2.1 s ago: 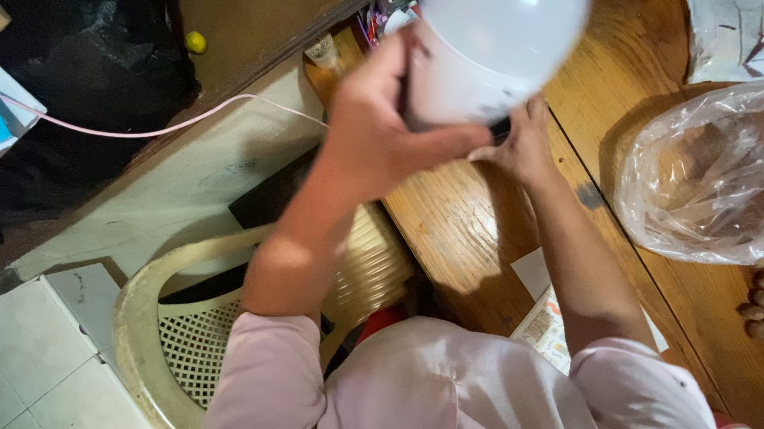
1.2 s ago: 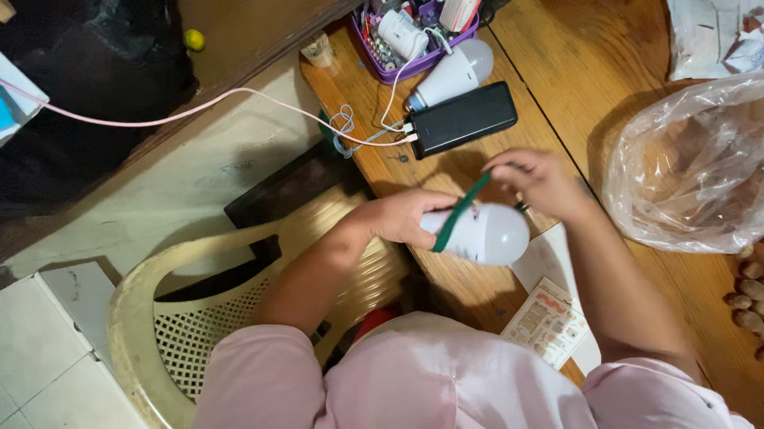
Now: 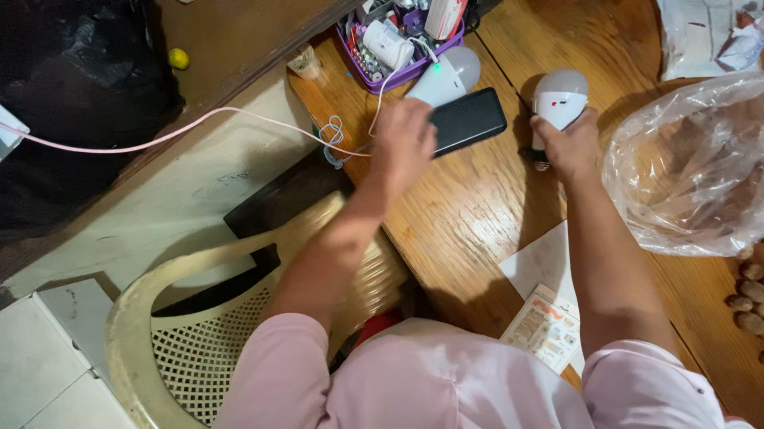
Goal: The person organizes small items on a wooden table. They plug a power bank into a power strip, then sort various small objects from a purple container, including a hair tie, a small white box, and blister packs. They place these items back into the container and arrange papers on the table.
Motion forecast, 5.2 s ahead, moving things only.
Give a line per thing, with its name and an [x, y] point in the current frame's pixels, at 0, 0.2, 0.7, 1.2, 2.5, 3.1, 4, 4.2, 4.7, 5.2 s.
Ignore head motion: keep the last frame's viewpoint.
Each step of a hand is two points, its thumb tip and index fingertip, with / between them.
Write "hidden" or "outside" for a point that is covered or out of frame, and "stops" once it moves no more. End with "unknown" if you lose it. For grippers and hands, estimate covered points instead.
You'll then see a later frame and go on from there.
white light bulb with blue base: [445, 79] [445, 79] [445, 79] [451, 86] [414, 106] [372, 120] [232, 27] outside outside outside
black power bank: [463, 122] [463, 122] [451, 128] [445, 141] [436, 155] [408, 169] [331, 53] [315, 8] outside outside
left hand: [429, 129]/[428, 108] [358, 88]/[361, 84] [406, 109]/[407, 103] [430, 122]/[423, 100] [401, 136]/[406, 127] [357, 149]/[377, 131] [250, 67]/[265, 38] [242, 20]/[248, 3] outside outside
right hand: [537, 119]/[575, 113] [536, 120]/[581, 108] [479, 157]/[495, 95] [479, 170]/[474, 100] [479, 153]/[446, 110] [453, 176]/[409, 118] [336, 13]/outside outside outside outside

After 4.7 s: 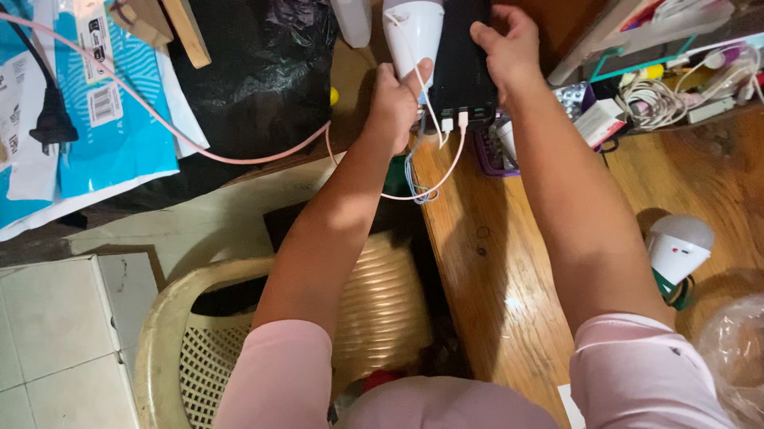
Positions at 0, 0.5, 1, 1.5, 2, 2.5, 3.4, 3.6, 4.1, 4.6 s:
white light bulb with blue base: [413, 36] [423, 28] [431, 26] [432, 27] [432, 37] [434, 44] [432, 44] [438, 50] stops
black power bank: [463, 62] [477, 47] [514, 59] stops
left hand: [427, 59]/[415, 65] [440, 49]/[427, 59] [449, 49]/[434, 57] [454, 47]/[441, 61] [459, 56]/[440, 77] [468, 71]/[436, 79] [454, 79]/[406, 61] [456, 100]/[413, 63] [446, 83]/[403, 49] [453, 78]/[414, 41]
right hand: [475, 27]/[484, 10] [476, 13]/outside [511, 61]/[513, 22] [548, 141]/[556, 105] [597, 195]/[614, 165] [625, 223]/[642, 198] [529, 170]/[531, 159] [535, 108]/[532, 120] [530, 104]/[530, 105] [529, 107]/[527, 109]

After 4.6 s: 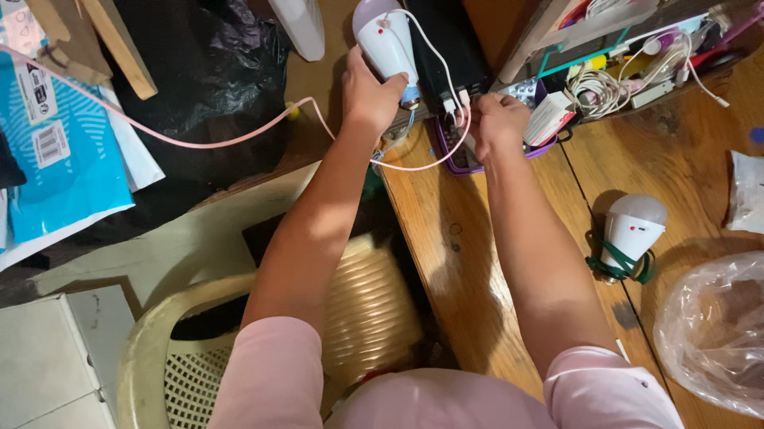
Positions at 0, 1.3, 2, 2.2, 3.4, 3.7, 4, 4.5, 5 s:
white light bulb with green strap: [629, 235] [629, 235] [629, 235] [629, 235] [532, 223] [385, 105] [323, 81] [317, 78] [326, 79]
white light bulb with blue base: [386, 45] [385, 47] [386, 49] [387, 47] [381, 68] stops
left hand: [403, 77]/[362, 44] [409, 76]/[355, 44] [408, 81]/[345, 44] [405, 85]/[345, 46] [411, 260]/[402, 228] [373, 276]/[358, 248] [341, 286]/[325, 257] [332, 270]/[316, 241] [371, 267]/[365, 241]
right hand: [480, 99]/[478, 101] [495, 126]/[500, 126] [505, 159]/[506, 160] [517, 178]/[521, 177] [549, 263]/[551, 176] [375, 109]/[391, 62] [325, 105]/[335, 48] [329, 117]/[298, 66] [360, 154]/[348, 123]

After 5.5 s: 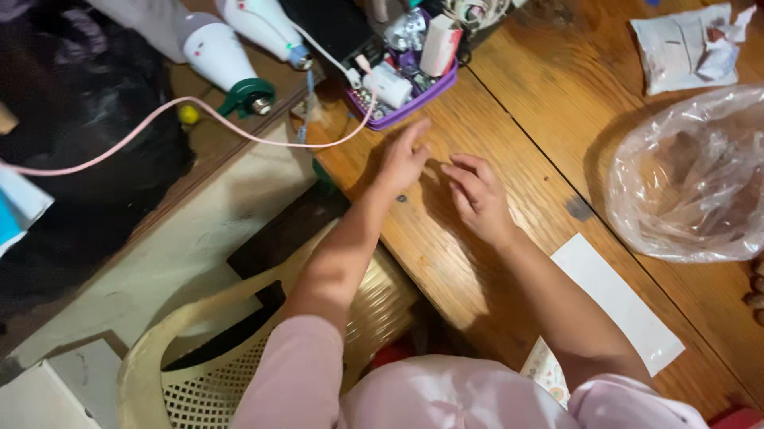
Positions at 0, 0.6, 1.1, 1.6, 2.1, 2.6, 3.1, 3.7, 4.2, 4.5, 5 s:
clear toothpick holder: [308, 110] [308, 110] [301, 107] [381, 136] [465, 130] [500, 124] [499, 115] [522, 92] [516, 103] [486, 109] [483, 108]
purple plastic organizer basket: [401, 79] [401, 79] [401, 79] [401, 79] [401, 79] [414, 90] [427, 110] [435, 114] stops
small white and red box: [441, 45] [441, 45] [441, 45] [441, 45] [441, 45] [441, 45] [441, 45] [481, 88] [475, 73] [456, 65] [451, 75]
left hand: [429, 143]/[428, 115] [374, 134]/[375, 129] [319, 109]/[284, 104] [397, 149]/[368, 128] [415, 110]/[394, 82] [444, 153]/[424, 121] [460, 183]/[456, 166] [485, 106]/[464, 64] [478, 89]/[467, 36] [461, 83]/[446, 27] [458, 96]/[441, 40]
right hand: [453, 182]/[446, 168] [475, 188]/[466, 175] [453, 183]/[444, 171] [401, 158]/[398, 117] [454, 156]/[477, 103] [487, 143]/[510, 99] [490, 132]/[506, 88] [515, 111]/[534, 64] [514, 122]/[524, 80] [484, 127]/[483, 89] [480, 122]/[483, 85]

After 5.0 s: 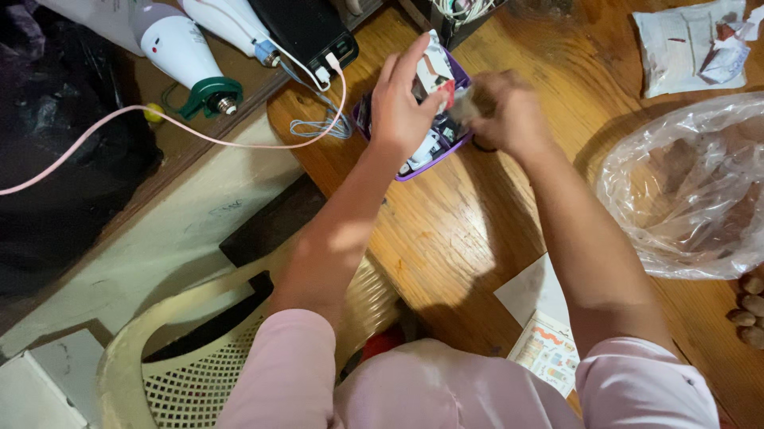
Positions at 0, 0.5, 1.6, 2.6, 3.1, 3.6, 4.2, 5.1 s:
clear toothpick holder: [473, 106] [526, 109] hidden [527, 109] stops
small white and red box: [434, 74] [464, 207] stops
short black cord: hidden hidden [481, 92] [562, 87] [546, 28] hidden hidden hidden
large silver blister pack: [415, 52] [415, 52] [415, 52] [415, 52] [415, 52] [415, 52] [427, 67] [420, 76]
left hand: [444, 95]/[425, 32] [466, 224]/[476, 184] [410, 182]/[396, 161] [388, 156]/[352, 129] [378, 163]/[356, 139] [433, 149]/[443, 126] [409, 90]/[424, 78] [414, 146]/[421, 131]
right hand: [470, 120]/[474, 81] [516, 124]/[532, 86] [482, 97]/[481, 94] [575, 129]/[576, 123] [552, 63]/[555, 53] [471, 9]/[469, 6] [469, 91]/[464, 82] [467, 126]/[456, 104]

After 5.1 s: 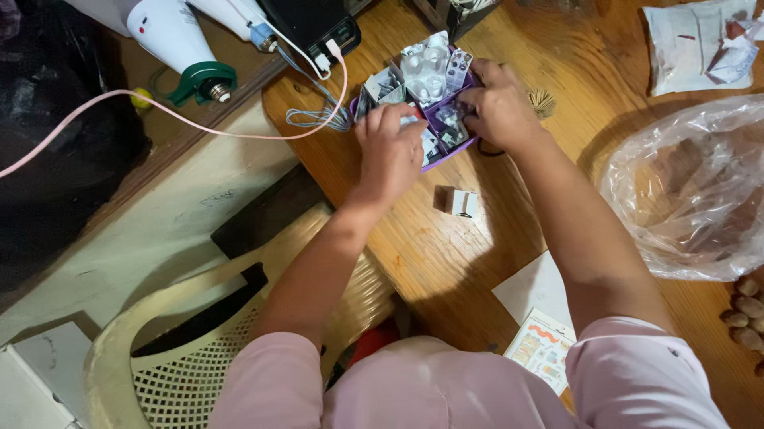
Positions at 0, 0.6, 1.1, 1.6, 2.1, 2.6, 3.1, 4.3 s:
white pill bottle: [427, 143] [427, 143] [427, 143] [398, 146] [505, 65] [507, 70] stops
small blister strip: [458, 102] [459, 99] [418, 111] [381, 130] [376, 145] [373, 155] [360, 166] [367, 200]
silver blister pack with white pills: hidden hidden hidden hidden [401, 148] [401, 148] hidden [404, 123]
left hand: [418, 140]/[426, 126] [435, 133]/[430, 100] [409, 115]/[412, 110] [376, 131]/[380, 128] [369, 146]/[374, 140] [365, 153]/[368, 143] [352, 165]/[354, 156] [360, 193]/[366, 183]
right hand: [472, 122]/[461, 99] [470, 112]/[468, 104] [450, 129]/[444, 117] [410, 166]/[417, 129] [514, 75]/[531, 44] [476, 94]/[481, 77] [402, 167]/[406, 133] [420, 122]/[421, 121]

